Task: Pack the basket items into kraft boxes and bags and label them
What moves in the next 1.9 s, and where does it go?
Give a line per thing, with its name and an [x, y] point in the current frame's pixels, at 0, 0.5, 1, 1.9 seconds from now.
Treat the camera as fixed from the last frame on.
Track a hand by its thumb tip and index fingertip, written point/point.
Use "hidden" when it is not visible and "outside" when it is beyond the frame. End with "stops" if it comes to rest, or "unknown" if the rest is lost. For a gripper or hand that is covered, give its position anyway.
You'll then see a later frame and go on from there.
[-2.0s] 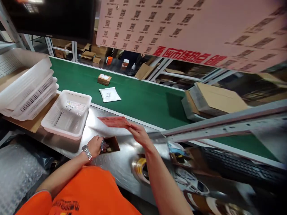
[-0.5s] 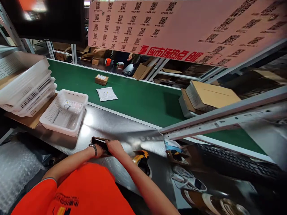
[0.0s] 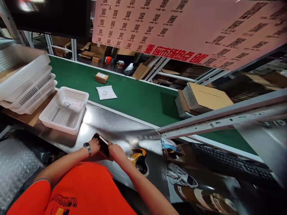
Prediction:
left hand: [98, 149]/[99, 149] [98, 147]/[96, 136] [98, 155]/[98, 142] [99, 144]/[94, 133]

